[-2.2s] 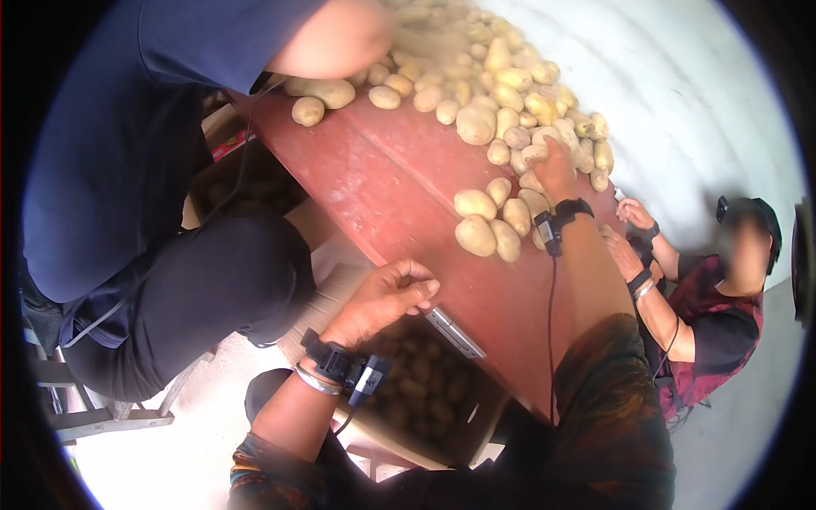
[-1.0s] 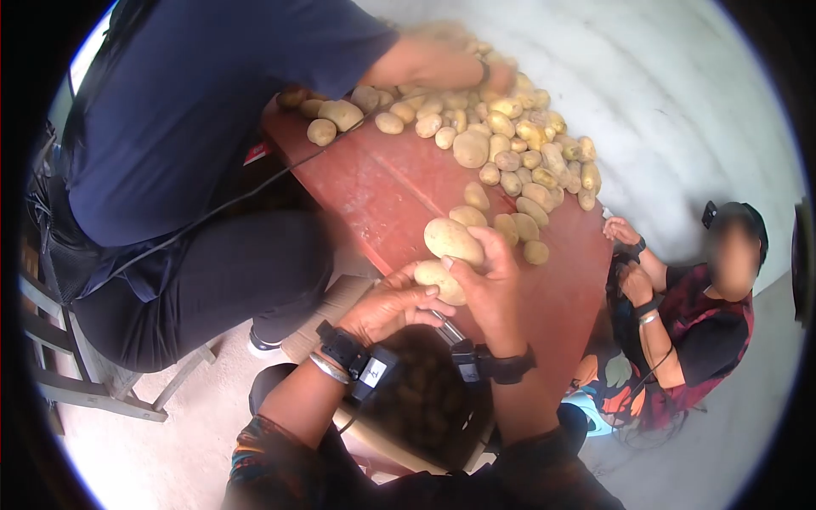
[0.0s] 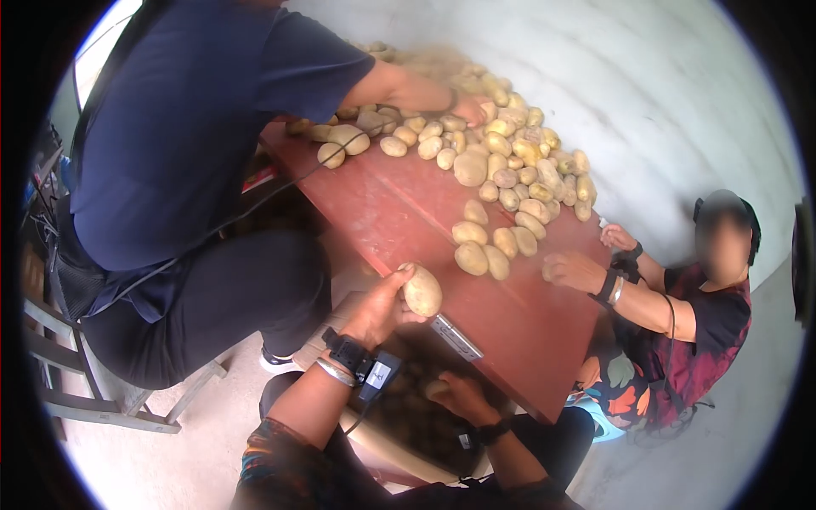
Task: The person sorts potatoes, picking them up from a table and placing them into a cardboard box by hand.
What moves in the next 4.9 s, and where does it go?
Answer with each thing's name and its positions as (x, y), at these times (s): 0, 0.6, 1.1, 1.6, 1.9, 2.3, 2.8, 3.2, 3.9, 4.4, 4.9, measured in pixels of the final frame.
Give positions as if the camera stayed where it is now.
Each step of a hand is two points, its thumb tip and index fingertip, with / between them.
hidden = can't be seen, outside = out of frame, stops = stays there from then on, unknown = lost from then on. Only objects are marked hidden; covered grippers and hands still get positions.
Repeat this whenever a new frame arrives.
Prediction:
large pale potato: (422, 292) (435, 310) (438, 339) hidden hidden hidden hidden hidden hidden hidden hidden
oblong yellow potato: (496, 261) (496, 261) (496, 261) (496, 261) (496, 261) (496, 261) (496, 261) (496, 261) (496, 279) stops
small oval potato: (505, 242) (505, 242) (505, 242) (505, 242) (505, 242) (505, 242) (505, 242) hidden hidden (516, 257) (515, 266)
left hand: (409, 263)/(424, 271) (432, 283)/(437, 285) (441, 299)/(441, 303) (431, 294)/(431, 299) stops
right hand: (434, 393)/(438, 375) (435, 356)/(442, 339) (426, 354)/(443, 323) (419, 410)/(418, 392) (435, 409)/(432, 398) (413, 408)/(414, 399) (495, 250)/(503, 235) (481, 238)/(490, 238) (490, 258)/(503, 260) (492, 280)/(504, 269) (486, 294)/(503, 267)

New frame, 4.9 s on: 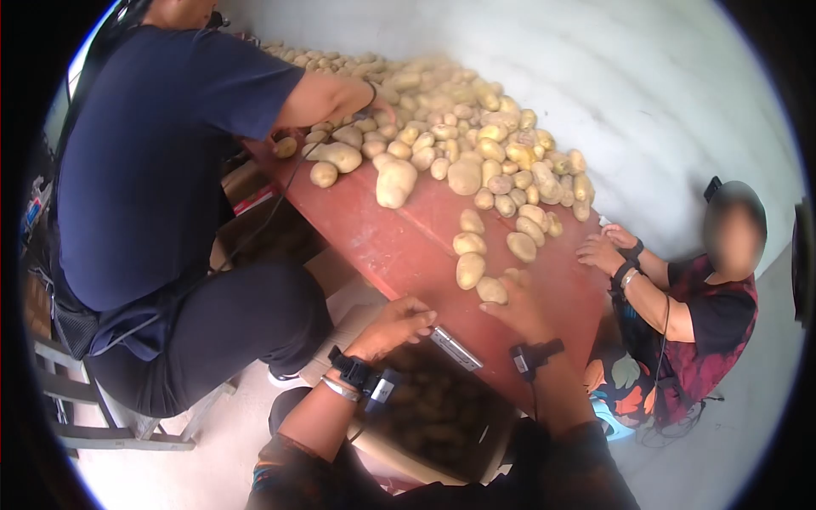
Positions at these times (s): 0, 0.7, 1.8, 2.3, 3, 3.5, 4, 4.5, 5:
oblong yellow potato: (492, 291) (491, 295) (374, 310) (390, 312) (426, 342) (401, 386) hidden hidden hidden
small oval potato: (514, 277) (511, 279) (428, 389) hidden hidden hidden hidden hidden hidden
oval yellow potato: (469, 244) (469, 244) (469, 244) (469, 244) (469, 244) (469, 244) (469, 244) (466, 245) (415, 287)
plump yellow potato: (469, 270) (469, 270) (469, 270) (469, 270) (469, 270) (469, 270) (469, 270) (478, 278) (448, 321)
left hand: (433, 313)/(431, 314) (432, 312)/(429, 314) (361, 266)/(381, 273) (376, 271)/(393, 281) (415, 287)/(433, 302) (378, 271)/(396, 278) (393, 280)/(401, 288) (399, 283)/(405, 292) (394, 275)/(419, 286)
right hand: (486, 306)/(502, 278) (484, 312)/(497, 285) (427, 400)/(425, 373) (439, 395)/(443, 381) (426, 342)/(433, 312) (406, 385)/(411, 377) (470, 253)/(483, 240) (464, 253)/(474, 227) (423, 297)/(419, 268)

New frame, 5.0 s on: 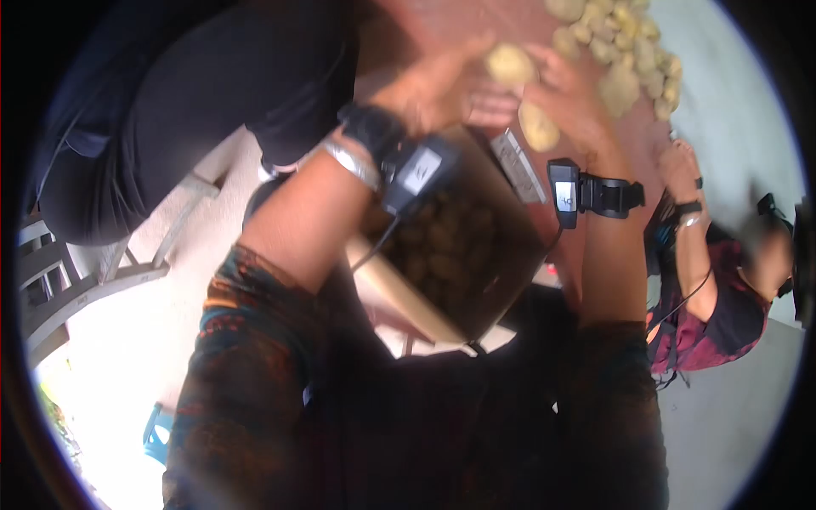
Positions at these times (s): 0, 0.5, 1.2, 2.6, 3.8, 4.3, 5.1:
oval yellow potato: (510, 64) (488, 84) (506, 132) hidden hidden hidden hidden
plump yellow potato: (538, 125) (474, 237) hidden hidden hidden hidden hidden
left hand: (491, 35)/(512, 67) (490, 45)/(502, 61) (531, 112)/(534, 123) (514, 114)/(511, 118) (544, 87)/(543, 95) (544, 78)/(541, 89) (534, 84)/(536, 92)
right hand: (519, 79)/(518, 47) (468, 207)/(461, 221) (510, 145)/(512, 126) (421, 225)/(430, 196) (597, 23)/(611, 21) (583, 36)/(595, 29) (618, 40)/(619, 30)

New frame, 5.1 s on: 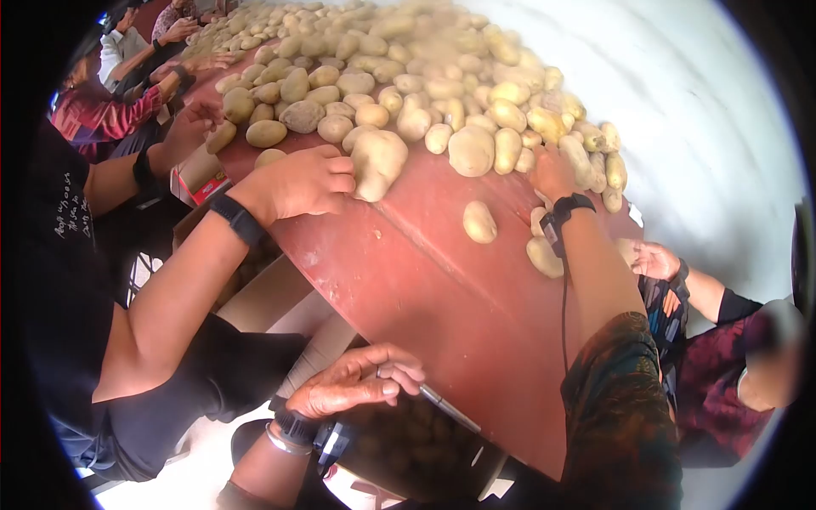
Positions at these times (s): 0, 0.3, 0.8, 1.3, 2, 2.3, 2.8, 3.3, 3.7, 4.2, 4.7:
left hand: (397, 387)/(418, 365) (393, 371)/(416, 354) (390, 370)/(415, 353) (395, 371)/(418, 355) (391, 371)/(419, 355) (393, 372)/(417, 356) (396, 373)/(419, 357) (388, 372)/(412, 354) (392, 372)/(415, 354) (393, 397)/(416, 376) (394, 400)/(416, 376)
right hand: (535, 166)/(534, 149) (520, 158)/(520, 129) (518, 173)/(521, 139) (540, 193)/(536, 169) (464, 140)/(468, 123) (470, 163)/(456, 147) (415, 124)/(414, 93) (400, 118)/(414, 92) (402, 125)/(416, 100) (412, 146)/(427, 135) (422, 147)/(420, 140)

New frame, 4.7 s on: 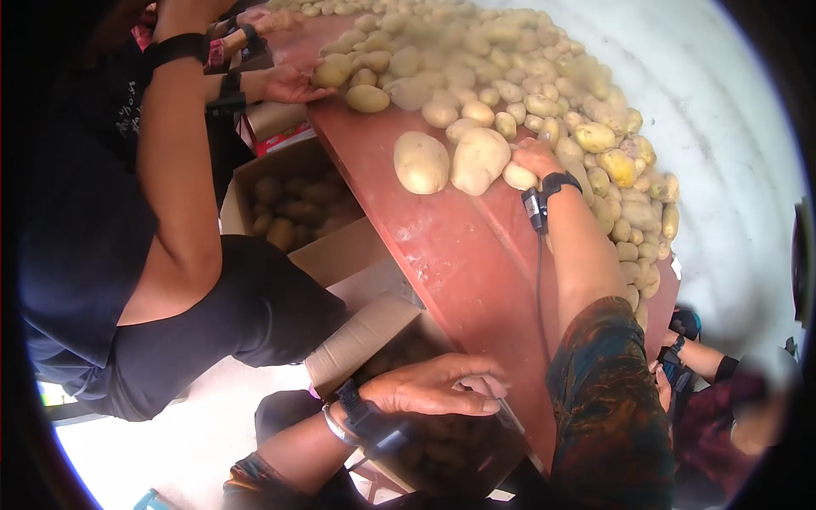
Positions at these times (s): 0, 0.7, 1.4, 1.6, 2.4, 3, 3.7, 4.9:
pale oblong potato: hidden (526, 217) (547, 268) (547, 268) (547, 268) (547, 268) (545, 272) (421, 397)
smooth oval potato: (520, 175) (543, 251) (559, 304) (559, 304) (559, 304) (559, 304) hidden (432, 440)
small tan potato: hidden hidden (629, 320) (630, 320) (521, 406) (428, 453) hidden hidden
left hand: (492, 407)/(506, 384) (491, 411)/(505, 391) (507, 399)/(504, 392) (507, 383)/(506, 379) (435, 360)/(444, 349) (441, 365)/(441, 360) (460, 379)/(461, 373) (423, 318)/(425, 321)
right hand: (516, 158)/(513, 149) (518, 232)/(524, 205) (647, 305)/(655, 290) (620, 320)/(625, 302) (572, 326)/(583, 299) (421, 461)/(429, 441) (540, 304)/(566, 272) (421, 411)/(419, 401)

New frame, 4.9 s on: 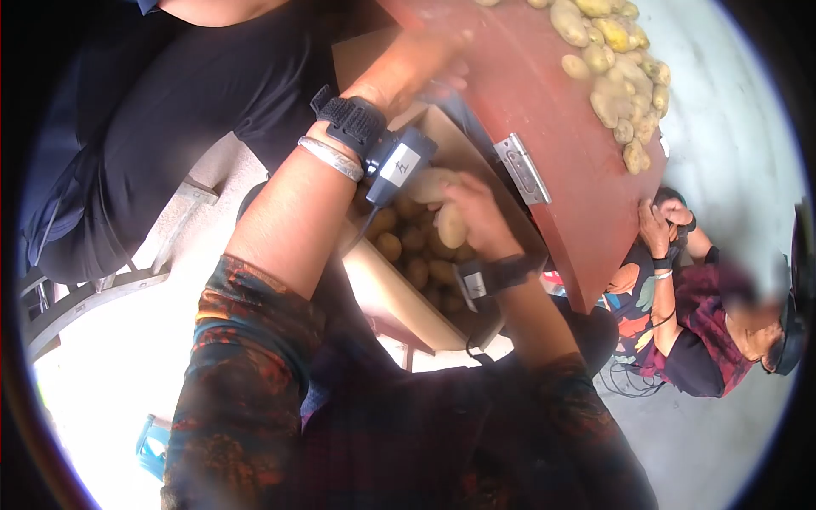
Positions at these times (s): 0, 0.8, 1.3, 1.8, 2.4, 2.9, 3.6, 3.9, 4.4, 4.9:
long tan potato: hidden (629, 112) (629, 112) (611, 108) (602, 143) (593, 213) hidden hidden hidden hidden
small speckled potato: hidden (678, 143) (635, 101) (611, 81) (601, 108) (585, 144) hidden hidden hidden hidden
left hand: (471, 33)/(464, 54) (500, 64)/(493, 80) (518, 75)/(508, 85) (522, 80)/(514, 87) (531, 78)/(512, 81) (519, 58)/(504, 69) (515, 60)/(506, 70) (528, 74)/(519, 82) (533, 85)/(525, 91) (526, 89)/(519, 91)
right hand: (444, 178)/(438, 174) (554, 172)/(539, 152) (629, 98)/(639, 92) (603, 83)/(611, 74) (596, 108)/(600, 94) (586, 166)/(588, 135) (438, 222)/(443, 204) (444, 219)/(449, 207) (637, 122)/(641, 119) (627, 97)/(640, 109)

